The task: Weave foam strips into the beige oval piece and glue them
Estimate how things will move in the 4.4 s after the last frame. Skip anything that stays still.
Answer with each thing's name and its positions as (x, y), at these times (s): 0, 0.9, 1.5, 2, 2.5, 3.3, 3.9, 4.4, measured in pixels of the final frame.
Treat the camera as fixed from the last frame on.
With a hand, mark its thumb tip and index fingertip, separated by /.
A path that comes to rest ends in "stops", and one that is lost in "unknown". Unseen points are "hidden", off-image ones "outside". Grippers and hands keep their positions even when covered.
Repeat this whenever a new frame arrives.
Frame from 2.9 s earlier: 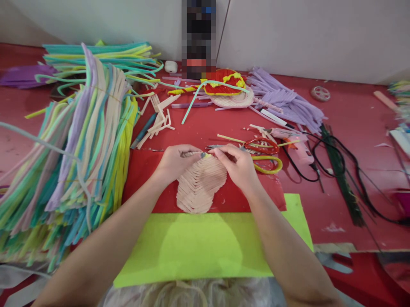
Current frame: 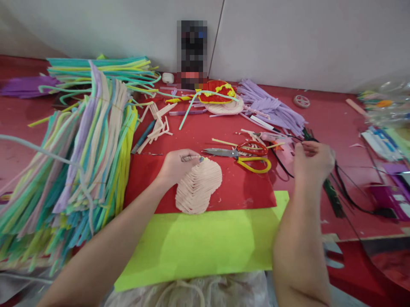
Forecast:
pink hot glue gun: (284, 146) (293, 135) (284, 130) (231, 140) (227, 142) (227, 142) stops
left hand: (200, 159)/(200, 159) (198, 160)/(197, 154) (191, 158)/(194, 154) (194, 156)/(196, 151) (193, 155)/(196, 152) (192, 154)/(195, 153) (194, 157)/(197, 156) (195, 157)/(194, 156)
right hand: (298, 144)/(301, 142) (290, 145)/(297, 145) (272, 142)/(285, 136) (228, 155)/(242, 144) stops

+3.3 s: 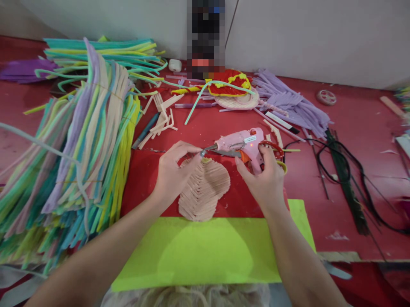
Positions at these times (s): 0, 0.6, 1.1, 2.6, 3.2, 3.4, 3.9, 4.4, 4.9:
pink hot glue gun: (244, 143) (244, 143) (248, 142) (256, 139) (249, 142) (249, 142) (240, 149) (234, 151) (234, 151)
left hand: (199, 155)/(203, 153) (201, 157)/(205, 156) (202, 158)/(201, 156) (197, 163)/(196, 158) (199, 163)/(201, 162) (201, 164)/(202, 164) (201, 171)/(195, 164) stops
right hand: (236, 160)/(252, 149) (237, 160)/(253, 148) (238, 158)/(255, 147) (249, 155)/(264, 142) (245, 158)/(257, 145) (245, 158)/(257, 145) (240, 163)/(250, 150) (236, 164)/(244, 154) (237, 164)/(243, 153)

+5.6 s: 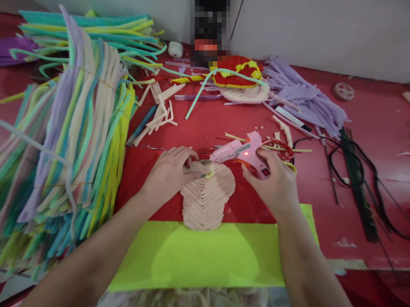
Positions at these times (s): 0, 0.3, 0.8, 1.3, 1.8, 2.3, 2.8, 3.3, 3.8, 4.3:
pink hot glue gun: (243, 153) (245, 152) (250, 151) (284, 137) (274, 138) (275, 141) stops
left hand: (201, 173)/(196, 161) (201, 173)/(196, 161) (200, 173)/(196, 161) (202, 171)/(197, 160) (199, 165)/(198, 161) (192, 160)/(193, 159) stops
right hand: (246, 166)/(253, 154) (248, 167)/(255, 154) (252, 165)/(260, 153) (274, 151)/(289, 148) (276, 144)/(289, 141) (218, 172)/(213, 171) (219, 163)/(215, 164) (215, 162)/(212, 163) (215, 162)/(213, 163) (224, 171)/(216, 159)

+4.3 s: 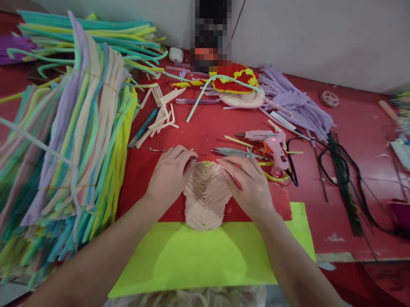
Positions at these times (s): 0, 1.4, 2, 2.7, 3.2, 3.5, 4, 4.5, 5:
left hand: (193, 161)/(197, 158) (202, 172)/(196, 164) (207, 172)/(203, 163) (208, 170)/(205, 166) (207, 169)/(206, 166) (207, 169)/(204, 167) (206, 170)/(205, 167) (210, 179)/(208, 163) (208, 174)/(201, 168)
right hand: (225, 172)/(218, 161) (223, 173)/(222, 168) (216, 170)/(217, 169) (217, 171)/(217, 169) (216, 171)/(217, 170) (217, 172)/(217, 170) (215, 172)/(217, 171) (218, 171)/(218, 168) (224, 167)/(224, 164)

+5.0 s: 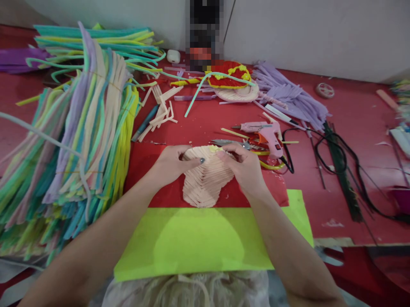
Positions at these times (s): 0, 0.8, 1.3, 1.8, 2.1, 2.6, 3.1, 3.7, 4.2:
beige woven pipe-cleaner piece: (206, 175) (214, 161) (216, 154) (216, 155) (217, 155) (215, 156) (218, 152) (214, 147) (215, 155)
left hand: (204, 160)/(199, 158) (206, 162)/(201, 161) (206, 162)/(198, 165) (205, 162)/(195, 165) (205, 162)/(198, 163) (206, 162)/(201, 159) (189, 141)/(189, 138) (201, 150)/(196, 149) (201, 149)/(199, 144)
right hand: (219, 153)/(219, 151) (234, 143)/(233, 143) (239, 140)/(236, 142) (240, 140)/(237, 142) (239, 141)/(237, 141) (239, 140)/(238, 142) (242, 140)/(240, 140) (238, 141)/(228, 142) (234, 147)/(230, 143)

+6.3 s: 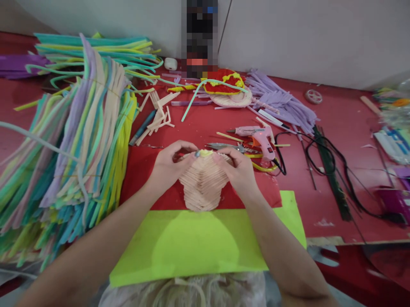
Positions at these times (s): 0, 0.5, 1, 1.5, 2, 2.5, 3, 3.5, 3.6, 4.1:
left hand: (198, 154)/(196, 151) (191, 151)/(194, 151) (195, 156)/(196, 154) (190, 147)/(193, 149) (192, 150)/(193, 148) (192, 160)/(194, 149) (199, 177)/(198, 161) (199, 182)/(199, 165) stops
right hand: (215, 156)/(215, 157) (210, 157)/(211, 159) (213, 156)/(210, 153) (214, 156)/(213, 156) (215, 155)/(213, 155) (209, 156)/(207, 155) (214, 167)/(205, 154) (214, 169)/(204, 157) stops

